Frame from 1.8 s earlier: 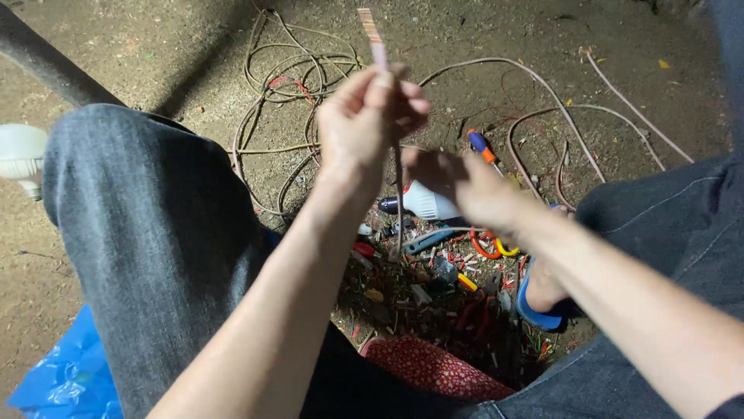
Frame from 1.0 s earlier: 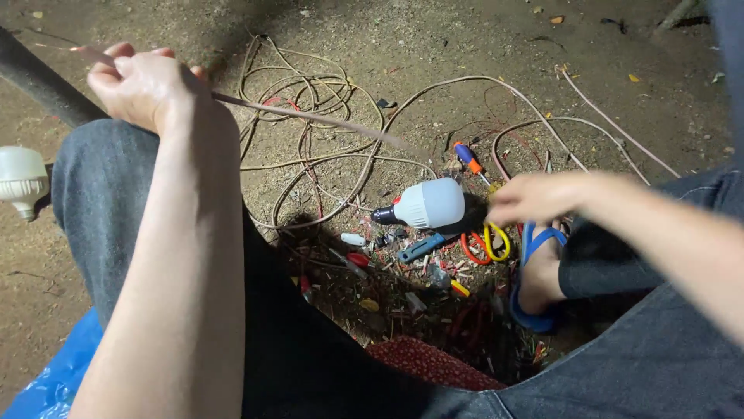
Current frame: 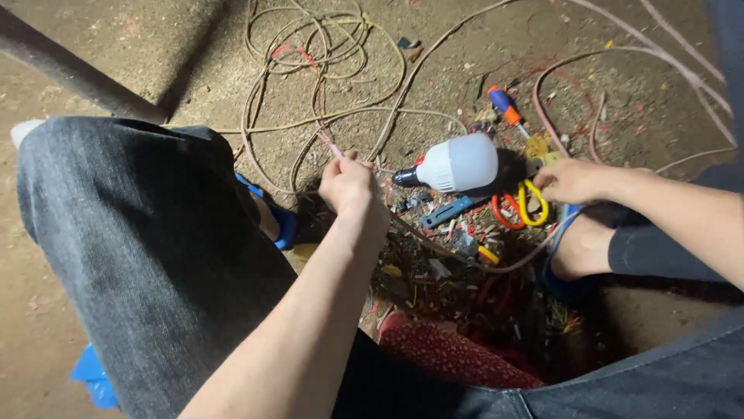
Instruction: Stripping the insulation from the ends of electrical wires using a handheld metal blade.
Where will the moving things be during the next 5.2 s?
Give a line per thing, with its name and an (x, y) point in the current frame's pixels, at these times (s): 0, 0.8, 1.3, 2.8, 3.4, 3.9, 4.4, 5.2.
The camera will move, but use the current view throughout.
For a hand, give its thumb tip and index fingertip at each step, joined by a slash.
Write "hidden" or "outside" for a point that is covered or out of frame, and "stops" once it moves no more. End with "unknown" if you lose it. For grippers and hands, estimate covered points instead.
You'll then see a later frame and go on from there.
pinkish-grey electrical cable: (448, 254) (463, 252) (469, 259) (399, 278) (413, 238) (388, 254) (376, 263) (375, 277)
blue-handled knife: (471, 201) (471, 201) (479, 168) (441, 202) (438, 212) (436, 210) (437, 209) (435, 218)
left hand: (343, 162)/(350, 149) (400, 128)/(415, 119) (417, 130)/(433, 120) (381, 153)/(396, 156) (375, 162)/(387, 163) (376, 158)/(389, 164) (342, 137)/(373, 173) (363, 156)/(365, 180)
right hand: (547, 196)/(538, 187) (516, 156)/(520, 166) (525, 169)/(525, 173) (395, 165)/(381, 146) (396, 174)/(383, 151) (395, 172)/(383, 150) (396, 171)/(384, 149) (394, 183)/(383, 162)

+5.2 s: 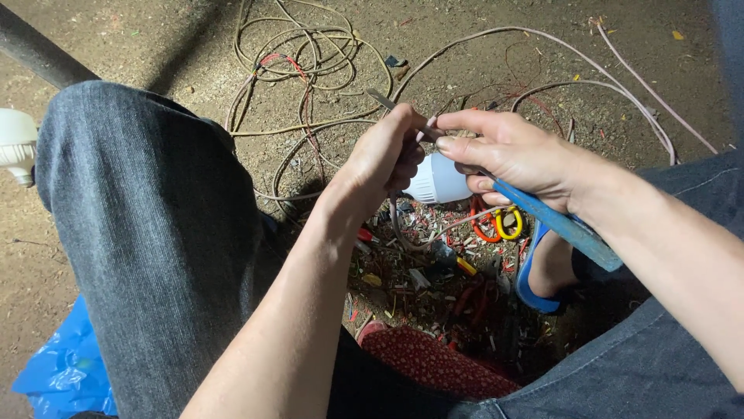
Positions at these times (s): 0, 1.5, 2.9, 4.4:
pinkish-grey electrical cable: (416, 247) (421, 228) (418, 233) (420, 244)
left hand: (414, 116)/(414, 144) (436, 119)/(449, 126) (443, 108)/(447, 128) (440, 96)/(434, 139)
right hand: (447, 148)/(431, 126) (449, 144)/(436, 97) (448, 130)/(437, 104) (447, 121)/(436, 100)

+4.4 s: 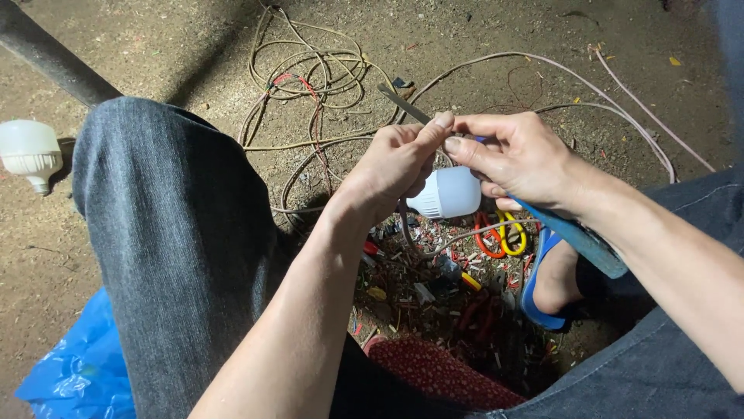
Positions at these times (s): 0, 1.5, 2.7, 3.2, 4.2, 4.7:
pinkish-grey electrical cable: (423, 255) (421, 234) (404, 234) (406, 243) (401, 233) (402, 235)
blue-handled knife: (513, 198) (521, 138) (547, 127) (494, 182) stops
left hand: (444, 115)/(438, 154) (415, 71)/(448, 74) (395, 100)/(409, 92) (396, 102)/(411, 112) (403, 106)/(412, 109) (400, 113)/(411, 110)
right hand: (450, 138)/(440, 118) (480, 44)/(481, 73) (500, 54)/(484, 66) (433, 124)/(402, 86) (455, 110)/(446, 126) (448, 122)/(412, 103)

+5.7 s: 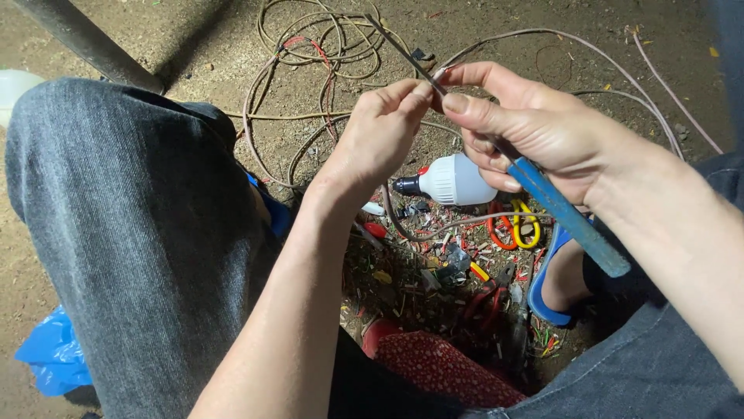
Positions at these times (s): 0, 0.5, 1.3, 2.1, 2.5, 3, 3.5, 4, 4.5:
pinkish-grey electrical cable: (416, 239) (432, 260) (412, 245) (417, 229) (417, 226) (421, 234) (454, 226) (441, 218) (427, 237)
blue-handled knife: (514, 162) (535, 164) (526, 170) (498, 167) (494, 182) (494, 178) (491, 178) (525, 151) (532, 155)
left hand: (426, 90)/(446, 105) (416, 73)/(433, 103) (427, 89)/(446, 120) (419, 105)/(428, 119) (421, 85)/(449, 86) (431, 89)/(444, 86) (426, 85)/(447, 93) (425, 68)/(437, 75) (433, 69)/(456, 94)
right hand: (461, 99)/(438, 80) (476, 98)/(441, 79) (472, 102)/(444, 95) (454, 97)/(459, 75) (437, 116)/(446, 47) (448, 101)/(442, 65) (453, 103)/(459, 58) (494, 58)/(454, 66) (495, 65)/(459, 71)

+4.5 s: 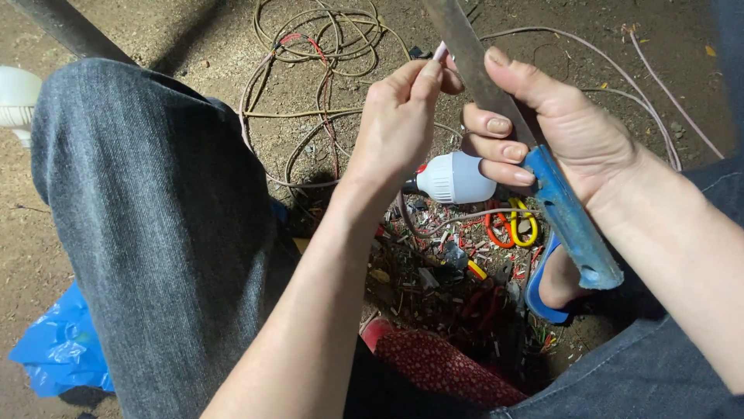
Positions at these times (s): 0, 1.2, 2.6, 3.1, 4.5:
pinkish-grey electrical cable: (425, 234) (424, 206) (439, 211) (452, 212) (425, 271)
blue-handled knife: (532, 151) (551, 148) (535, 163) (525, 165) (523, 180)
left hand: (433, 65)/(456, 91) (428, 77)/(433, 91) (433, 90)/(432, 109) (437, 104)/(434, 120) (402, 98)/(413, 118)
right hand: (497, 61)/(460, 66) (513, 68)/(458, 60) (494, 90)/(475, 102) (482, 92)/(457, 102) (464, 126)/(423, 98)

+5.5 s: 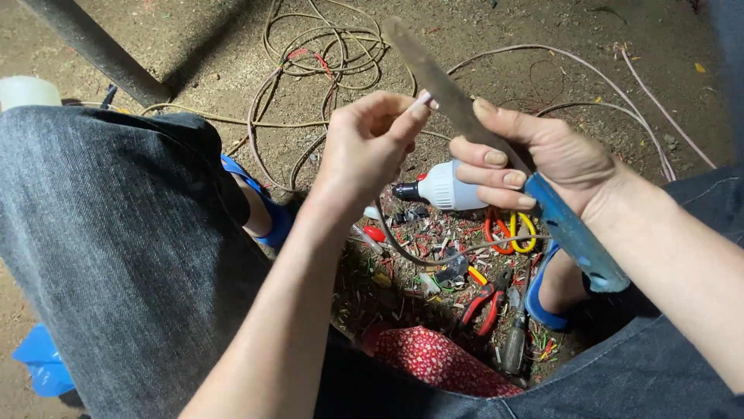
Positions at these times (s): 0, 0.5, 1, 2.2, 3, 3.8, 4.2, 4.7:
pinkish-grey electrical cable: (421, 262) (419, 261) (410, 260) (412, 279) (400, 264) (396, 244) (396, 243) (396, 250)
blue-handled knife: (527, 175) (528, 174) (524, 180) (540, 166) (523, 186) (520, 188) (517, 191) (516, 193)
left hand: (421, 111)/(423, 120) (412, 113)/(420, 120) (418, 118)/(427, 126) (400, 97)/(422, 122) (409, 108)/(420, 139) (417, 132)/(425, 140) (416, 142)/(423, 152) (416, 128)/(425, 154)
right hand: (484, 107)/(454, 113) (486, 104)/(447, 101) (480, 114)/(457, 122) (499, 87)/(435, 98) (476, 120)/(456, 137) (469, 120)/(464, 137) (465, 124)/(453, 134) (468, 128)/(465, 143)

